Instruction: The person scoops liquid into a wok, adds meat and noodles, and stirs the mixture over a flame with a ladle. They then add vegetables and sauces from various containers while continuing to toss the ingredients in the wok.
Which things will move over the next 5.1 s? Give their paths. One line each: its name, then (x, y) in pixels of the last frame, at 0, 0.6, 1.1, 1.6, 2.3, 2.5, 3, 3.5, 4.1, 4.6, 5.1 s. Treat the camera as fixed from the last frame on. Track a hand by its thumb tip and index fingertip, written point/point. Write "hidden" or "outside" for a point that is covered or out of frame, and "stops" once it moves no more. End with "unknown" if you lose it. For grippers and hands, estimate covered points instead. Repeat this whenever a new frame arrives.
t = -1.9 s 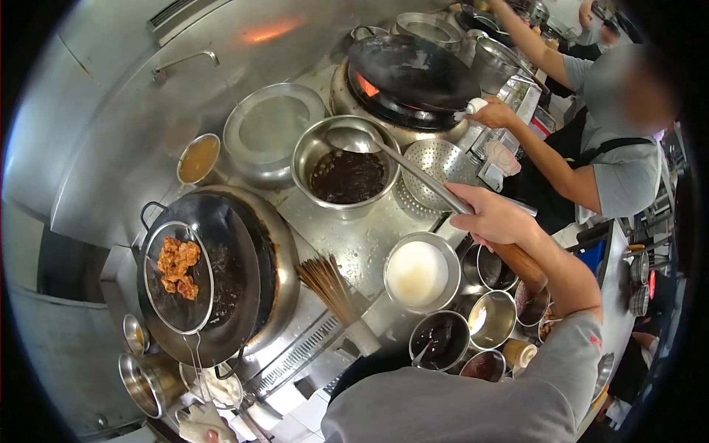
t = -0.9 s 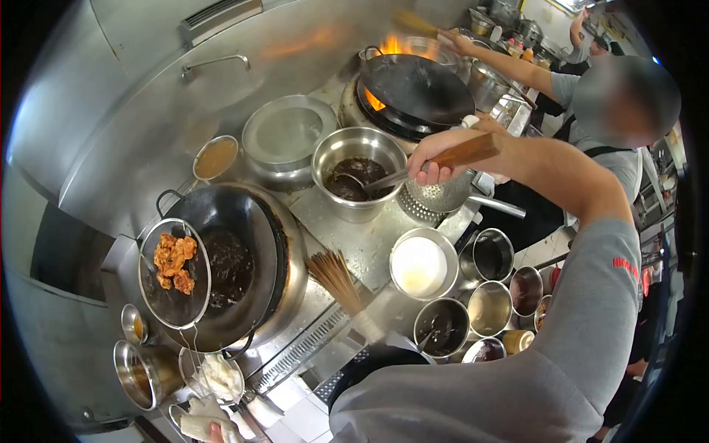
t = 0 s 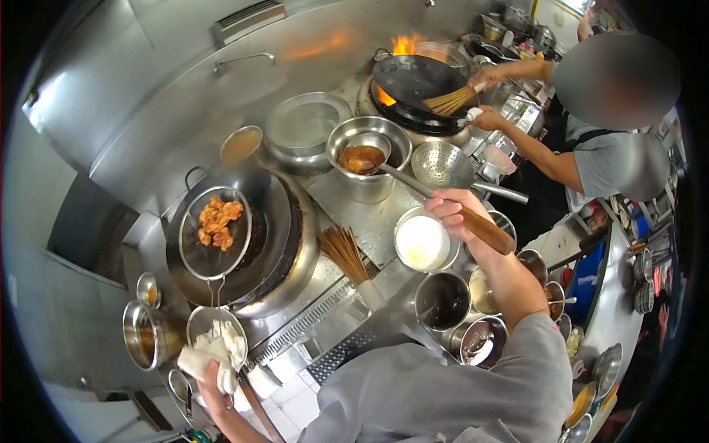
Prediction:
steel ladle with wooden handle: (419, 187) (393, 193) (295, 257) (280, 236) (259, 221) (285, 249) (266, 249) (152, 346) (146, 362) stops
wire mesh skimmer: (215, 234) (241, 232) (248, 230) (219, 237) (289, 146) (345, 134) (365, 145) stops
white folded cloth: (207, 364) (208, 364) (209, 352) (204, 367) (294, 270) (384, 233) (425, 255) outside outside (249, 440) outside
left hand: (208, 362)/(209, 355) (213, 360)/(218, 355) (214, 351)/(222, 345) (206, 361)/(210, 354) (308, 264)/(303, 253) (400, 228)/(398, 224) (412, 241)/(429, 231) outside outside (242, 438)/(256, 425) outside
right hand: (438, 192)/(440, 197) (428, 186)/(410, 197) (310, 266)/(307, 266) (308, 295)/(303, 259) (322, 295)/(309, 269) (324, 293)/(312, 265) (303, 298)/(290, 269) (157, 367)/(149, 352) (179, 397)/(190, 400) (332, 426)/(332, 412) outside

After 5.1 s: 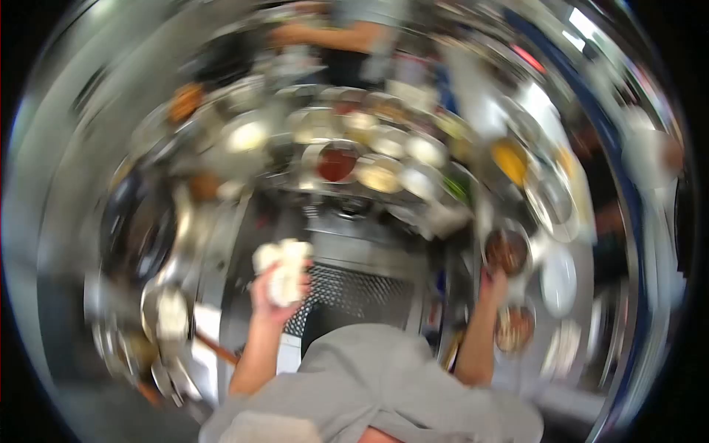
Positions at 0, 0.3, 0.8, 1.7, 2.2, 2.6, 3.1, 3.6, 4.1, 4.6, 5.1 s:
steel ladle with wooden handle: (127, 371) (127, 371) (127, 371) (127, 371) (127, 371) (127, 371) (116, 364) (159, 211) (159, 211) (152, 218) (158, 204)
white folded cloth: (284, 268) (258, 292) (177, 307) (198, 226) (288, 218) (211, 372) (233, 433) (176, 358) (213, 344) (233, 374) (194, 316)
shallow steel bowl: (506, 249) (274, 206) (103, 226) (329, 199) (531, 248) hidden hidden hidden hidden hidden hidden
marinated meat slices: (505, 254) (289, 205) (134, 242) (134, 242) (134, 242) (134, 242) (134, 242) (134, 242) (132, 237) (129, 244) (129, 233)
left hand: (270, 262)/(296, 252) (246, 284)/(264, 276) (175, 300)/(181, 292) (196, 227)/(198, 217) (280, 210)/(298, 206) (214, 390)/(203, 329) (224, 442)/(216, 421) (169, 356)/(169, 345) (203, 341)/(205, 330) (223, 374)/(224, 357) (185, 314)/(193, 299)
right hand: (497, 264)/(494, 257) (315, 213)/(312, 202) (120, 206)/(106, 207) (352, 211)/(351, 201) (468, 250)/(459, 254) (220, 299)/(207, 293) (120, 380)/(128, 381) (165, 214)/(153, 213) (166, 206)/(162, 208) (161, 222)/(158, 222) (170, 220)/(162, 211)

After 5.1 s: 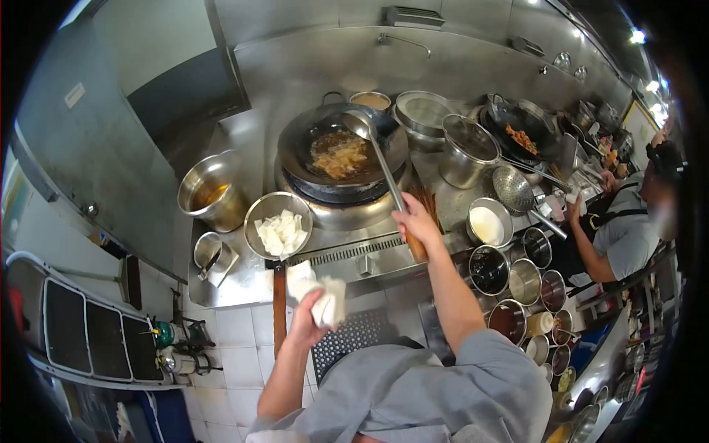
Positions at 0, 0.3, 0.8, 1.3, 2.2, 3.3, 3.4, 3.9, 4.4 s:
steel ladle with wooden handle: (388, 177) (405, 174) (447, 148) (409, 170) (361, 175) (371, 153) (383, 153) (393, 149) (353, 149)
white folded cloth: (318, 296) (337, 188) (351, 191) (352, 200) (275, 328) (343, 296) (349, 292) (335, 289) (324, 280)
marinated meat slices: (340, 157) (340, 157) (357, 150) (347, 161) (340, 155) stops
left hand: (315, 286)/(333, 285) (332, 178)/(343, 182) (347, 179)/(353, 178) (350, 186)/(357, 187) (266, 323)/(281, 300) (334, 290)/(351, 278) (340, 284)/(355, 270) (328, 279)/(344, 275) (318, 272)/(339, 267)
right hand: (393, 216)/(394, 197) (399, 247)/(404, 223) (448, 216)/(432, 197) (414, 235)/(414, 210) (388, 195)/(389, 192) (391, 185)/(383, 176) (396, 188)/(389, 182) (392, 181)/(389, 169) (376, 183)/(372, 176)

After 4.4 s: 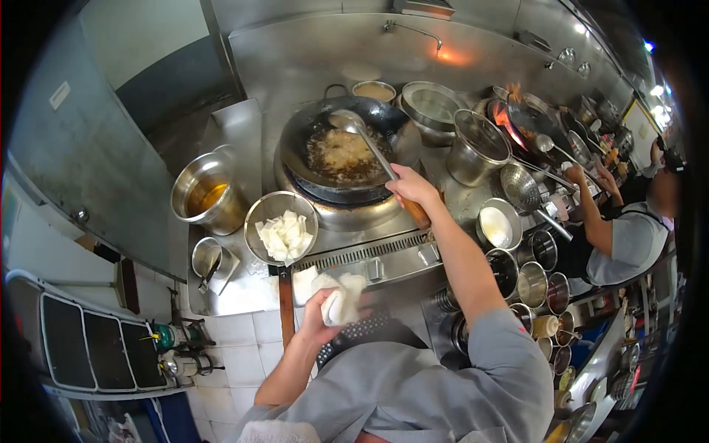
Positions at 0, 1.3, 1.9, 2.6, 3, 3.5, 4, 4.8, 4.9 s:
steel ladle with wooden handle: (382, 162) (392, 161) (417, 204) (419, 207) (421, 209) (406, 199) (411, 182) (413, 203) (413, 189)
white folded cloth: (340, 297) (364, 282) (348, 193) (363, 197) (360, 203) (363, 199) (358, 200) (345, 191) (346, 191)
left hand: (334, 290)/(355, 282) (361, 276)/(378, 271) (344, 180)/(354, 183) (357, 184)/(365, 184) (358, 187)/(365, 186) (361, 188)/(368, 189) (354, 186)/(362, 186) (344, 177)/(351, 177) (344, 177)/(352, 178)
right hand: (391, 188)/(386, 178) (407, 181)/(400, 170) (424, 250)/(426, 233) (429, 262)/(433, 238) (428, 260)/(434, 236) (427, 235)/(422, 213) (421, 237)/(430, 208) (424, 264)/(432, 238) (424, 243)/(433, 218)

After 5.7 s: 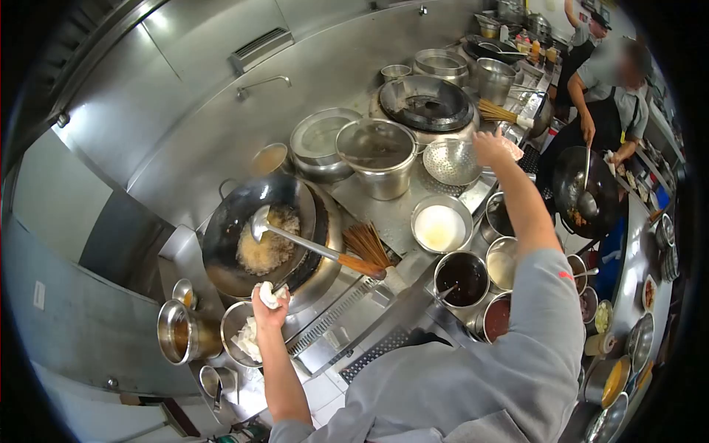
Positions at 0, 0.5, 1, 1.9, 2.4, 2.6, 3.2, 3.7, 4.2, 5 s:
steel ladle with wooden handle: (312, 246) (312, 246) (297, 244) (300, 220) (332, 197) (332, 189) (320, 169) (323, 150) (332, 158) (277, 186)
white folded cloth: (271, 295) (271, 293) (271, 293) (238, 252) (259, 204) (262, 198) (261, 174) (278, 154) (301, 163) (265, 211)
black wok: (259, 235) (261, 236) (262, 235) (268, 187) (280, 158) (281, 152) (283, 137) (284, 108) (284, 103) (258, 142)
marinated meat slices: (264, 244) (264, 244) (264, 244) (301, 183) (309, 165) (306, 162) (297, 146) (300, 117) (366, 136) (384, 149)
left hand: (257, 285)/(270, 281) (258, 284)/(270, 281) (263, 284)/(266, 282) (235, 231)/(246, 234) (260, 181)/(269, 186) (261, 175)/(269, 181) (262, 151)/(270, 157) (286, 140)/(284, 144) (326, 158)/(311, 161) (262, 202)/(265, 201)
right hand: (480, 158)/(473, 134) (465, 184)/(464, 175) (331, 276)/(323, 251) (357, 248)/(346, 242) (384, 226)/(383, 230) (386, 218)/(386, 222) (364, 200)/(361, 195) (363, 180)/(357, 166) (386, 198)/(373, 175) (327, 225)/(314, 198)

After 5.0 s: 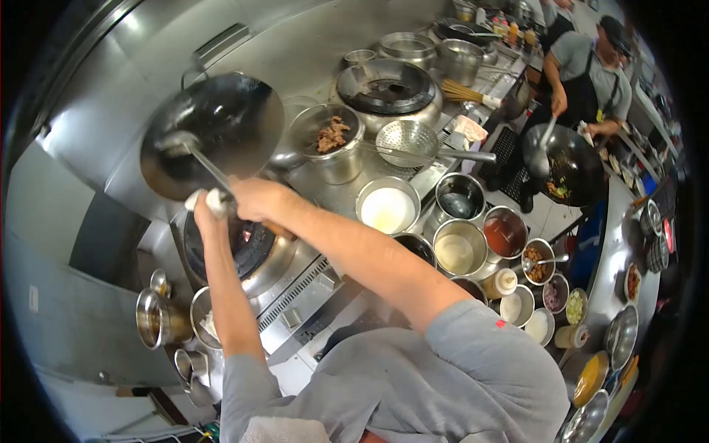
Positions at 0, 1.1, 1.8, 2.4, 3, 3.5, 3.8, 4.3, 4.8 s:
steel ladle with wooden handle: (218, 177) hidden (252, 232) stops
white folded cloth: (208, 200) (417, 410) (336, 368) (313, 333) (460, 342) (528, 306) (379, 339) (236, 410) (211, 387)
black wok: (213, 136) hidden (222, 221) stops
steel bowl of meat and mushrooms: hidden outside (378, 364) (351, 330) (489, 333) (561, 288) (429, 307) (252, 370) (232, 350)
handful of sliced red onion: hidden hidden hidden hidden (551, 285) (575, 276) (396, 213) (215, 238) (215, 238)
left hand: (205, 193)/(209, 191) (420, 416)/(429, 402) (354, 381)/(356, 358) (332, 341)/(335, 327) (475, 345)/(477, 331) (542, 311)/(541, 305) (397, 341)/(397, 327) (236, 400)/(234, 392) (210, 380)/(213, 374)
right hand: (250, 210)/(241, 186) outside (517, 363)/(513, 363) (543, 293)/(543, 292) (567, 291)/(566, 287) (586, 301)/(585, 297) (372, 287)/(368, 279) (184, 228)/(180, 226) (272, 260)/(267, 237)

